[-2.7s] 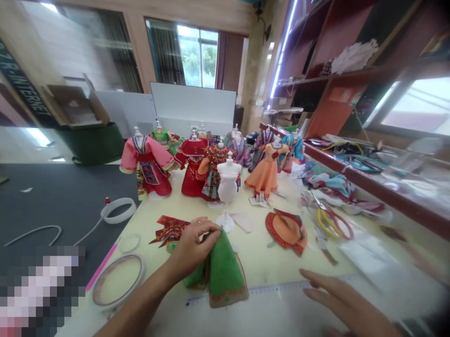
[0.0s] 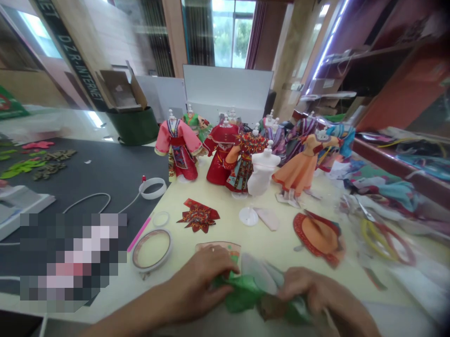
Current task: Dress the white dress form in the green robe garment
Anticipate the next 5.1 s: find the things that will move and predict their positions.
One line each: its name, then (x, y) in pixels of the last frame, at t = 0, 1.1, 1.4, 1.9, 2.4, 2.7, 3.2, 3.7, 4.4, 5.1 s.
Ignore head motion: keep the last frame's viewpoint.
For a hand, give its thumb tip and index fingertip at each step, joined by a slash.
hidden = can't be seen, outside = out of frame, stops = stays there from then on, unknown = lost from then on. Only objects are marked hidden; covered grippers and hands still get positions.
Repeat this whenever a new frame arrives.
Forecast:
green doll robe with gold trim: (259, 290) (264, 297) (265, 297) (268, 237) (274, 231) (274, 235) (269, 226) (265, 207) (266, 196) (260, 193)
left hand: (231, 288)/(241, 280) (239, 308)/(241, 309) (247, 262)/(242, 262) (256, 209)/(251, 218) (252, 206)/(251, 206) (251, 210)/(252, 202) (245, 200)/(246, 205) (247, 180)/(245, 184) (245, 166)/(242, 170) (251, 164)/(249, 167)
right hand: (313, 313)/(308, 323) (310, 331)/outside (317, 269)/(320, 276) (322, 208)/(322, 213) (316, 200)/(315, 205) (301, 211)/(295, 203) (297, 206)/(297, 210) (302, 174)/(304, 178) (293, 166)/(292, 172) (278, 161)/(276, 165)

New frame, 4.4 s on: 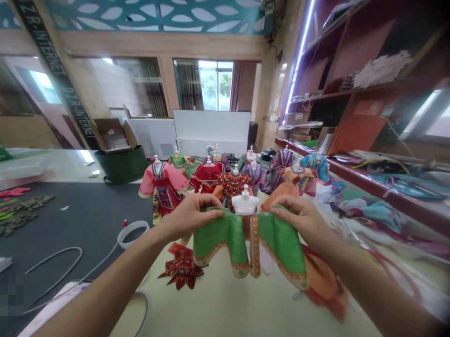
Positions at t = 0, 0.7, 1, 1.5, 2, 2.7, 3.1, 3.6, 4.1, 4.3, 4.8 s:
green doll robe with gold trim: (249, 243) (244, 238) (242, 241) (238, 256) (232, 282) (229, 295) (218, 290) (220, 285) (224, 281) (224, 277) (225, 282)
white miniature dress form: (245, 207) (245, 207) (244, 210) (238, 221) (236, 245) (231, 255) (220, 242) (217, 231) (220, 229) (221, 229) (222, 231)
left hand: (226, 212)/(224, 214) (233, 207)/(232, 209) (237, 209)/(233, 210) (240, 217)/(238, 217) (237, 239)/(234, 233) (233, 245)/(237, 198) (202, 217)/(205, 209) (219, 244)/(214, 225) (218, 247)/(217, 247) (232, 260)/(220, 246) (218, 258)/(219, 246)
right hand: (271, 208)/(272, 213) (258, 201)/(258, 204) (250, 205)/(249, 206) (245, 219)/(243, 219) (244, 245)/(240, 242) (225, 244)/(230, 246) (230, 237)/(231, 242) (229, 245)/(230, 248) (237, 251)/(234, 247) (239, 251)/(236, 246) (241, 247)/(239, 241)

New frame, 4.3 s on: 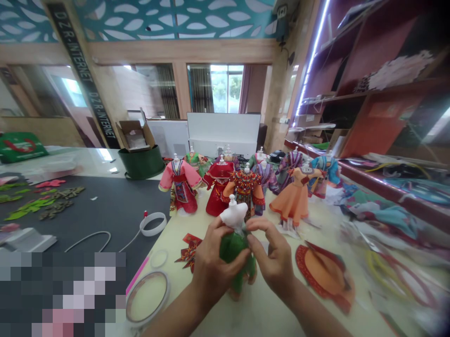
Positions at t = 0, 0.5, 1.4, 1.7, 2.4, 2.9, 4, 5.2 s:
green doll robe with gold trim: (238, 257) (238, 262) (232, 265) (234, 269) (233, 267) (241, 269) (232, 240) (244, 241)
white miniature dress form: (233, 219) (235, 221) (230, 227) (231, 233) (231, 222) (242, 228) stops
left hand: (244, 245)/(234, 232) (232, 243)/(233, 233) (223, 246)/(220, 237) (226, 262)/(216, 241) (241, 241)/(242, 236) (244, 253)/(247, 230) (217, 222)/(217, 220) (217, 213)/(216, 216)
right hand: (251, 237)/(249, 231) (252, 234)/(251, 228) (248, 232)/(248, 228) (249, 227)/(251, 224) (258, 220)/(257, 221) (266, 226)/(263, 223) (260, 218)/(259, 216) (264, 220)/(261, 213)

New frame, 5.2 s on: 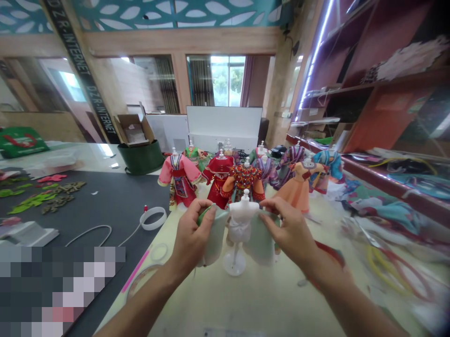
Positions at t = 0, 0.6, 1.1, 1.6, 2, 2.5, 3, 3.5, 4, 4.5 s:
green doll robe with gold trim: (243, 236) (249, 246) (251, 245) (254, 249) (256, 249) (257, 246) (258, 242) (258, 243) (257, 243) (253, 242)
white miniature dress form: (241, 223) (242, 221) (243, 218) (243, 217) stops
left hand: (215, 208)/(215, 211) (236, 221)/(229, 206) (244, 221)/(244, 209) stops
right hand: (264, 215)/(260, 208) (260, 219)/(257, 215) (266, 227)/(259, 220) (265, 227)/(260, 214) (264, 219)/(256, 222) (263, 221)/(255, 223) (272, 222)/(265, 208) (264, 218)/(262, 213) (265, 213)/(264, 215) (263, 211)/(263, 216)

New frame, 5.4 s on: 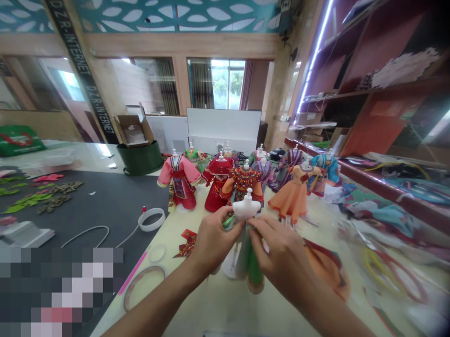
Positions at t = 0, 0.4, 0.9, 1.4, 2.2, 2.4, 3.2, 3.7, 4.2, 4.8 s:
green doll robe with gold trim: (246, 253) (243, 253) (238, 258) (235, 259) (231, 254) (230, 254) (227, 258) (228, 255) (230, 252) (233, 253)
left hand: (244, 221)/(243, 210) (243, 224)/(245, 212) (248, 229)/(246, 211) (235, 232)/(247, 210) (230, 228)/(243, 208) (233, 227)/(243, 210) (232, 224)/(239, 213) (230, 224)/(236, 213) (225, 225)/(233, 211) (227, 226)/(230, 228)
right hand: (253, 230)/(249, 237) (259, 240)/(251, 245) (257, 243)/(243, 242) (255, 241)/(245, 249) (245, 225)/(242, 230) (245, 224)/(242, 229) (244, 228)/(240, 233) (241, 223)/(244, 212) (236, 225)/(238, 214) (240, 225)/(241, 212)

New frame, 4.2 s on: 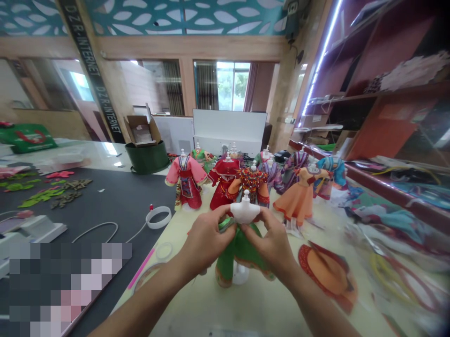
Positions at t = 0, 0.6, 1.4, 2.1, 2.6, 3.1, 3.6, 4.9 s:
green doll robe with gold trim: (238, 251) (242, 251) (243, 251) (244, 251) (236, 253) (248, 254) stops
left hand: (234, 224)/(241, 210) (236, 225)/(239, 227) (236, 227)/(241, 226) (232, 215)/(232, 220) (232, 213)/(231, 218) (236, 228)/(240, 232) (238, 227)/(240, 228) (239, 229)/(243, 224)

